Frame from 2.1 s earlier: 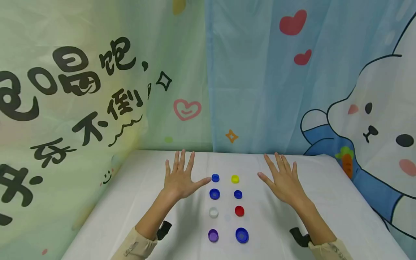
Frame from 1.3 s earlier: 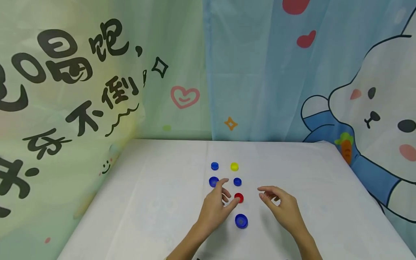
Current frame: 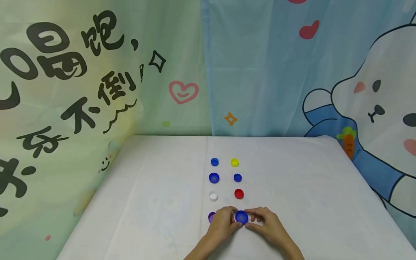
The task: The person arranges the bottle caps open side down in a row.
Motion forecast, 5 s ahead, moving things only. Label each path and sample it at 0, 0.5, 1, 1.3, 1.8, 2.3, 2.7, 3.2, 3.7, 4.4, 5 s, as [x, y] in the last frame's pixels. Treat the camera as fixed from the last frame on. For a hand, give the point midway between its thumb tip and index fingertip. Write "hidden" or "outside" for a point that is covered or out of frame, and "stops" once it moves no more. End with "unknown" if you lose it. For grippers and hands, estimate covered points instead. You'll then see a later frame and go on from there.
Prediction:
large blue bottle cap: [241, 217] [243, 209] [241, 200] [242, 200] [242, 202] [241, 198] [242, 201] [242, 204] [245, 203] [245, 207] [242, 217]
left hand: [244, 214] [245, 205] [243, 197] [241, 196] [242, 200] [242, 198] [243, 200] [243, 203] [246, 203] [247, 206] [243, 216]
right hand: [249, 214] [249, 206] [247, 198] [247, 198] [247, 199] [250, 198] [250, 201] [248, 200] [251, 199] [251, 204] [247, 214]

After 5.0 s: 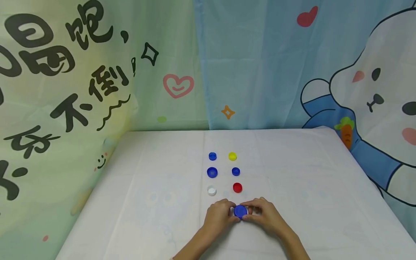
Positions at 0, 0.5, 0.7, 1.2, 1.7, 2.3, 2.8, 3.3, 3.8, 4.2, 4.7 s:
red bottle cap: [237, 188] [237, 188] [237, 188] [237, 188] [238, 187] [242, 180] [244, 184] stops
left hand: [242, 210] [241, 207] [239, 192] [240, 185] [240, 185] [244, 179] [243, 182] stops
right hand: [245, 208] [247, 206] [249, 195] [244, 185] [244, 185] [249, 179] [250, 184] stops

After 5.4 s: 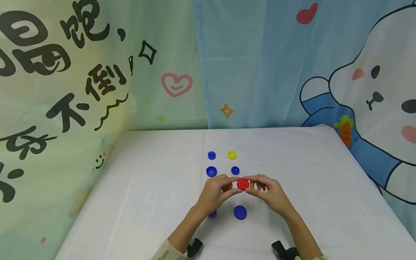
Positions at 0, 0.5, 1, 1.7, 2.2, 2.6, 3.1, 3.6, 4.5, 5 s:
small dark blue bottle cap: [235, 170] [235, 170] [235, 170] [235, 170] [235, 170] [236, 170] [239, 162] [240, 174] [238, 179] [236, 177]
left hand: [245, 184] [244, 180] [240, 186] [234, 172] [238, 167] [237, 169] [242, 162] [241, 173] [239, 179] [238, 177]
right hand: [249, 183] [247, 180] [244, 185] [248, 172] [243, 166] [241, 168] [245, 162] [247, 173] [244, 178] [244, 178]

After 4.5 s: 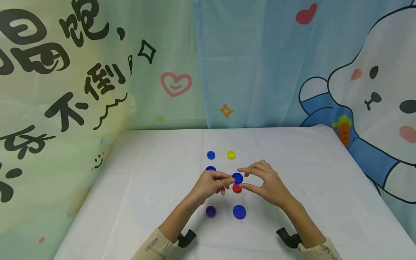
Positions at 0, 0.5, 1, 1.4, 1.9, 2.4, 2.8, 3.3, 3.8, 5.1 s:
small dark blue bottle cap: [237, 178] [236, 176] [237, 180] [237, 177] [239, 157] [236, 164] [236, 169] stops
yellow bottle cap: [231, 155] [231, 155] [231, 155] [231, 155] [231, 155] [231, 155] [231, 155] [231, 155] [231, 155] [237, 174]
left hand: [238, 179] [237, 177] [238, 179] [238, 177] [240, 158] [239, 163] [238, 170] [233, 159] [232, 155] [238, 172]
right hand: [244, 178] [244, 178] [242, 179] [242, 176] [245, 157] [242, 163] [241, 169] [243, 159] [238, 154] [244, 172]

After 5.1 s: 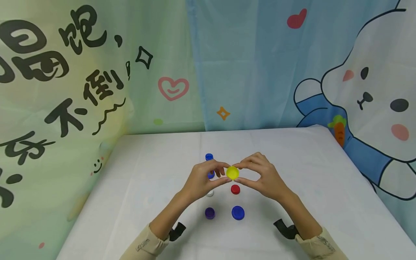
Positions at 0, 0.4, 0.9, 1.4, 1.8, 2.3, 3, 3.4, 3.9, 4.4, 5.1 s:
yellow bottle cap: [233, 173] [234, 175] [233, 176] [230, 173] [231, 175] [233, 175] [233, 170] [233, 151] [231, 151] [231, 157] [232, 159]
left hand: [234, 172] [233, 173] [233, 175] [232, 172] [233, 174] [234, 175] [235, 169] [235, 151] [234, 151] [234, 156] [215, 145]
right hand: [240, 172] [241, 175] [240, 176] [241, 172] [240, 172] [240, 172] [240, 168] [241, 151] [238, 151] [239, 157] [222, 146]

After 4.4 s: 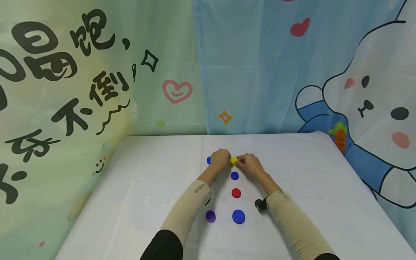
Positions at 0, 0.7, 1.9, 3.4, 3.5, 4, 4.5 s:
small light blue bottle cap: [209, 160] [209, 160] [214, 147] [227, 180] stops
left hand: [235, 160] [217, 148] [218, 148] [227, 181] stops
right hand: [240, 160] [224, 149] [220, 148] [233, 180] [233, 180] [236, 176] [235, 177]

